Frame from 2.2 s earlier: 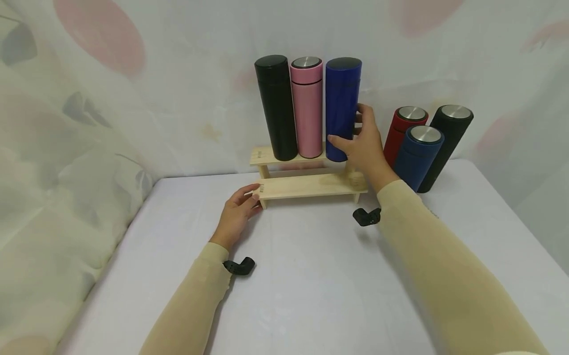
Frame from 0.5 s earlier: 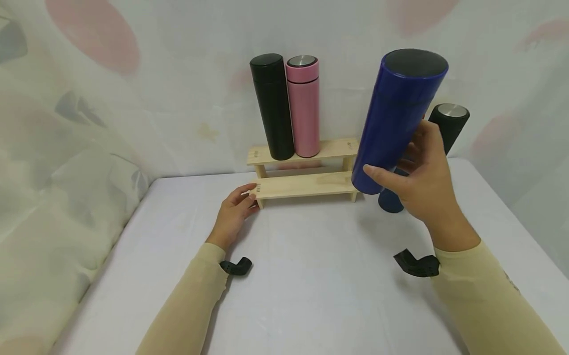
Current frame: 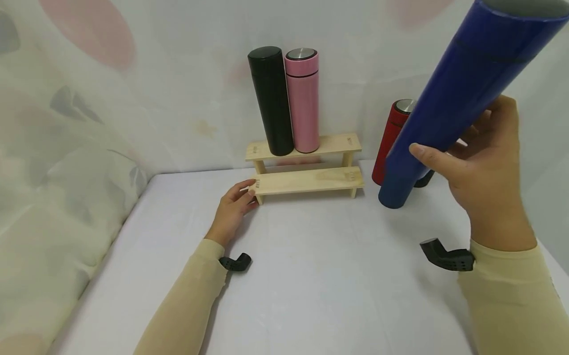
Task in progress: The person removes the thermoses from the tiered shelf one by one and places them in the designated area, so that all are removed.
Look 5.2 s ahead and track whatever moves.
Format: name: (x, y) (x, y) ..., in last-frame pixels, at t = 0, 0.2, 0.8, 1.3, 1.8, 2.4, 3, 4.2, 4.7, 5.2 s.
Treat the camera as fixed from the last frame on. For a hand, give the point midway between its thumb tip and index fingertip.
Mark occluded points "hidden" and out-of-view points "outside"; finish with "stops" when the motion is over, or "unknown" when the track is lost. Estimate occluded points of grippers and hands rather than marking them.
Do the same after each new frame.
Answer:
glossy royal blue thermos with dark top: (462, 91) (488, 84) (520, 84) (529, 88) (524, 98) (502, 127) (476, 145) (474, 145) stops
right hand: (436, 118) (459, 111) (514, 97) (530, 99) (516, 113) (487, 137) (465, 152) (470, 147) (495, 132) (529, 110)

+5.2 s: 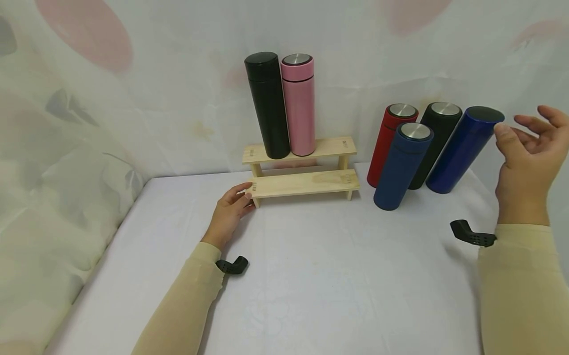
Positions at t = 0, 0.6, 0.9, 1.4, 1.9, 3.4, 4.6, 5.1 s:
right hand: (516, 114) (502, 100) (478, 104) (426, 121) (364, 118) (303, 108) (297, 113) (298, 118)

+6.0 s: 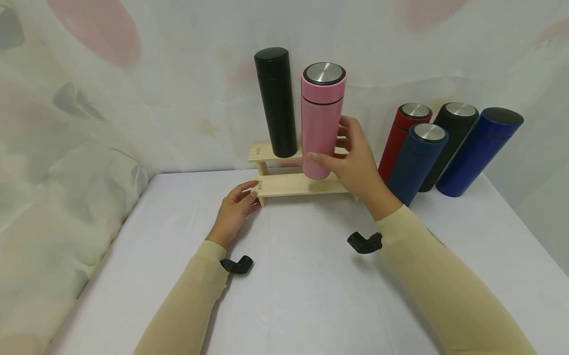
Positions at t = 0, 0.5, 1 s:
pink thermos: (321, 122) (334, 130) (363, 126)
right hand: (314, 134) (328, 143) (352, 144)

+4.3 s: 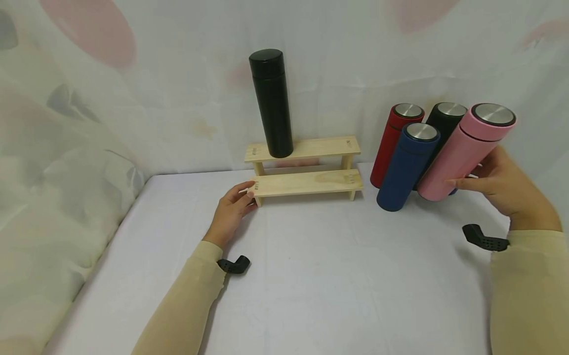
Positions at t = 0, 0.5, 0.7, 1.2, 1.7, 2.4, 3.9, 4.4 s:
pink thermos: (464, 153) (449, 167) stops
right hand: (448, 160) (436, 173) (433, 176) (432, 177) (434, 177) (447, 167) (508, 127) (476, 136)

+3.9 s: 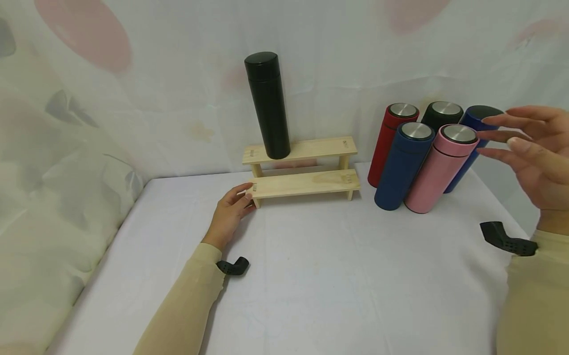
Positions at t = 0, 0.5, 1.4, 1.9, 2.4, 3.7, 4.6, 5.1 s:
right hand: (500, 125) (468, 134) (393, 133) (351, 113) (323, 103) (268, 115) (268, 114) (271, 123)

